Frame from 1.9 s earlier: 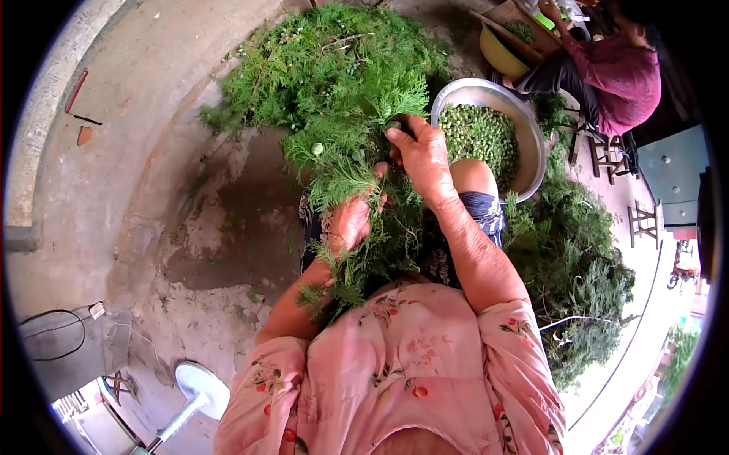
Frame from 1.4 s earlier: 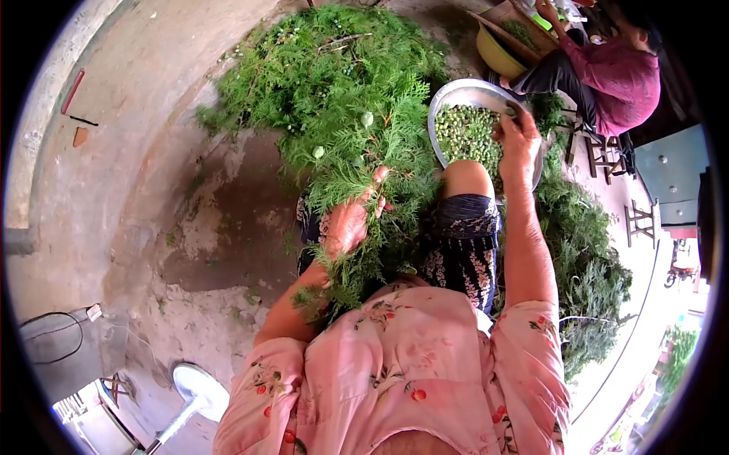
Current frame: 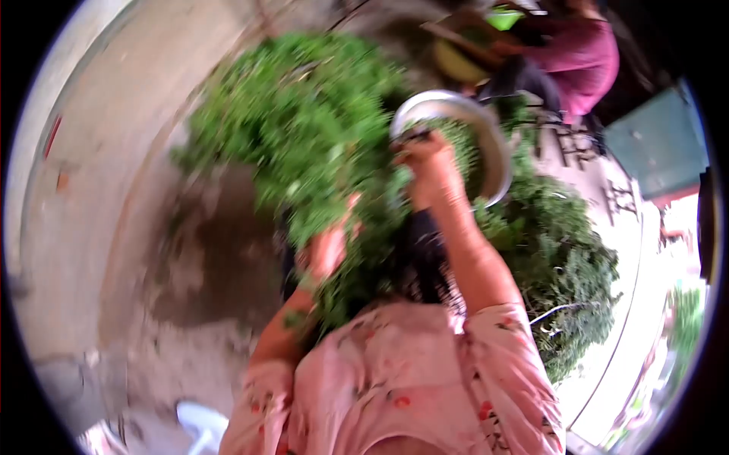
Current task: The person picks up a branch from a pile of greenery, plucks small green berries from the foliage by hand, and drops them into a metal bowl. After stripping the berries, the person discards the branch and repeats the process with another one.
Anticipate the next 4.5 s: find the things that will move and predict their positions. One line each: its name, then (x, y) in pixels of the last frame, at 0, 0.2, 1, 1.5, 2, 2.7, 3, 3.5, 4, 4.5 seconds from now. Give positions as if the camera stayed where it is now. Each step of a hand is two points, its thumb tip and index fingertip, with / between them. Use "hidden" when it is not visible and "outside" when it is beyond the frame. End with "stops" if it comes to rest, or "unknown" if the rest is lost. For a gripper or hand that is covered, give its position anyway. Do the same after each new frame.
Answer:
leafy green cypress branch: (336, 196) (337, 199) (337, 201) (341, 198) (340, 200) (349, 133) (328, 88) (312, 92) (321, 98) (324, 97)
left hand: (349, 216)/(352, 208) (329, 270)/(346, 202) (337, 237)/(345, 204) (339, 225)/(345, 216) (332, 234)/(337, 221) (342, 134)/(340, 119) (320, 118)/(329, 95) (314, 96)/(321, 89) (305, 107)/(316, 101) (313, 108)/(309, 100)
right hand: (407, 142)/(408, 137) (367, 154)/(366, 141) (373, 145)/(373, 145) (348, 199)/(339, 179) (352, 175)/(349, 185) (513, 122)/(513, 115) (368, 76)/(361, 70) (340, 89)/(333, 74) (333, 84)/(337, 76) (339, 65)/(339, 75)

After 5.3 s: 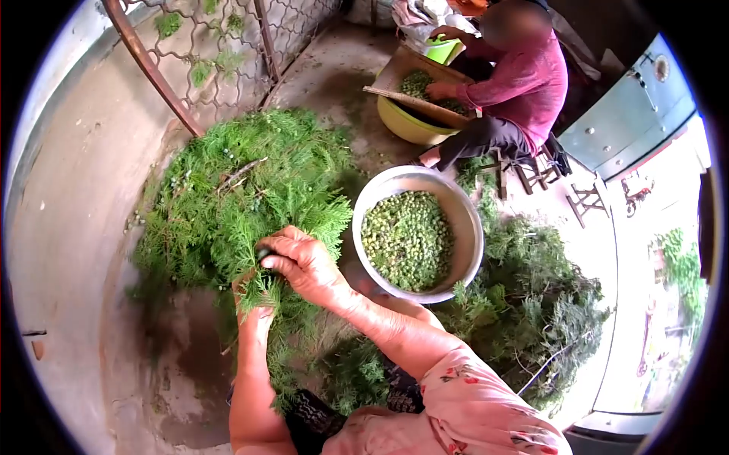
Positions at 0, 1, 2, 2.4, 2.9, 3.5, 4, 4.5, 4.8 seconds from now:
leafy green cypress branch: (279, 245) (253, 262) (222, 258) (278, 250) (299, 230) (320, 230) (296, 245) (304, 252) (306, 247)
left hand: (266, 279)/(257, 255) (245, 275)/(246, 253) (249, 277)/(259, 244) (262, 265)/(237, 235) (220, 259)/(208, 245) (208, 260)/(199, 248) (262, 277)/(246, 248) (243, 260)/(235, 258) (239, 260)/(223, 261)
right hand: (265, 266)/(264, 243) (396, 197)/(395, 178) (288, 309)/(270, 247) (299, 284)/(286, 258) (313, 242)/(341, 241) (344, 217)/(345, 204) (340, 208)/(344, 203) (335, 217)/(337, 214) (333, 221)/(336, 216)

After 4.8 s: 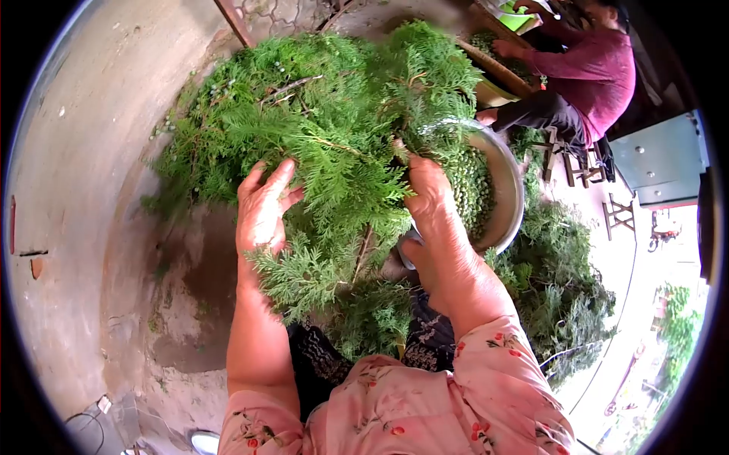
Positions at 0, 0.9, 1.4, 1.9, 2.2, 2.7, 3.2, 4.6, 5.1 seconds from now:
leafy green cypress branch: (370, 159) (599, 257) (557, 230) stops
left hand: (286, 161)/(261, 166) (292, 170)/(296, 159) (300, 176)/(303, 165) (188, 193)/(194, 188) (178, 206)/(184, 203) (189, 201)/(195, 198) (200, 194)/(206, 193) (209, 190)/(215, 188) (210, 190)/(214, 188)
right hand: (400, 141)/(399, 140) (626, 277)/(625, 273) (445, 220)/(448, 204) (409, 243)/(406, 224) (398, 249)/(395, 233) (395, 250)/(392, 236) (391, 252)/(387, 233) outside outside

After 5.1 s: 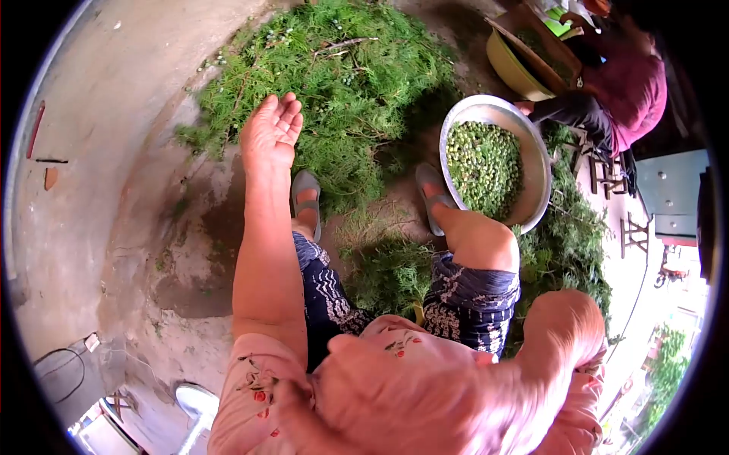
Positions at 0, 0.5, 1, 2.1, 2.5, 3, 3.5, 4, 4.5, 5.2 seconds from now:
left hand: (273, 96)/(277, 97) (407, 178)/(407, 156) (404, 184)/(410, 161) (417, 192)/(424, 171) (419, 195)/(424, 172) (425, 188)/(427, 174) (421, 188)/(424, 171) (419, 190)/(421, 173) (425, 198)/(429, 178) (423, 198)/(430, 180)
right hand: outside (365, 240)/(359, 234) (339, 239)/(330, 235) (335, 249)/(319, 236) (350, 250)/(329, 237) (340, 248)/(325, 237) (349, 249)/(329, 238) (344, 247)/(331, 238) (350, 250)/(335, 241) (358, 255)/(345, 248)

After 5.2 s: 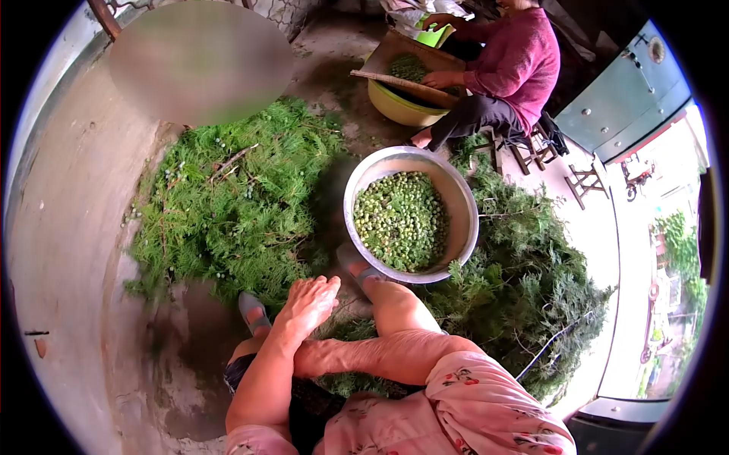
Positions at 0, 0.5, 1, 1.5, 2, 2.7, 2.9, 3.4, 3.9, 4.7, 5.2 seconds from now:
right hand: (291, 377)/(283, 371) (282, 375)/(274, 369) (277, 372)/(272, 367) (283, 374)/(273, 366) stops

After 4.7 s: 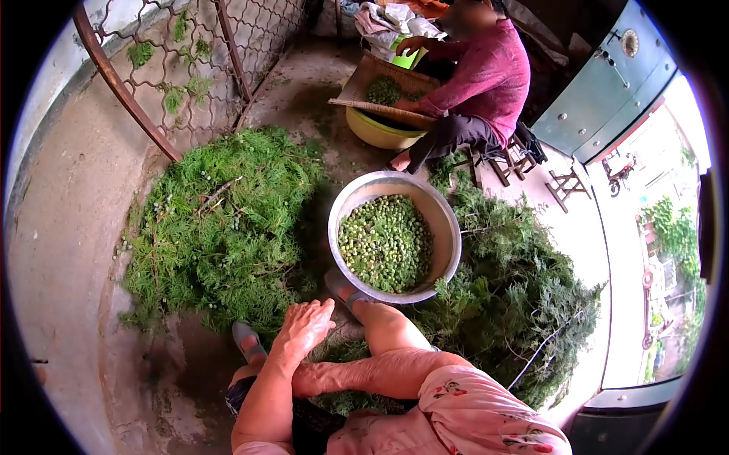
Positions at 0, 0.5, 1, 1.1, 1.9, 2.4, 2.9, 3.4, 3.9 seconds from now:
left hand: (331, 322)/(327, 307) (329, 324)/(326, 308) (270, 278)/(249, 252) (278, 284)/(255, 254) (262, 404)/(248, 394) (266, 411)/(250, 402) stops
right hand: (281, 399)/(270, 391) (282, 397)/(270, 390) (406, 106)/(414, 81) (452, 62)/(464, 47) (413, 348)/(412, 324) (442, 356)/(443, 343) (425, 347)/(429, 341) (408, 353)/(407, 338) (381, 367)/(380, 353)

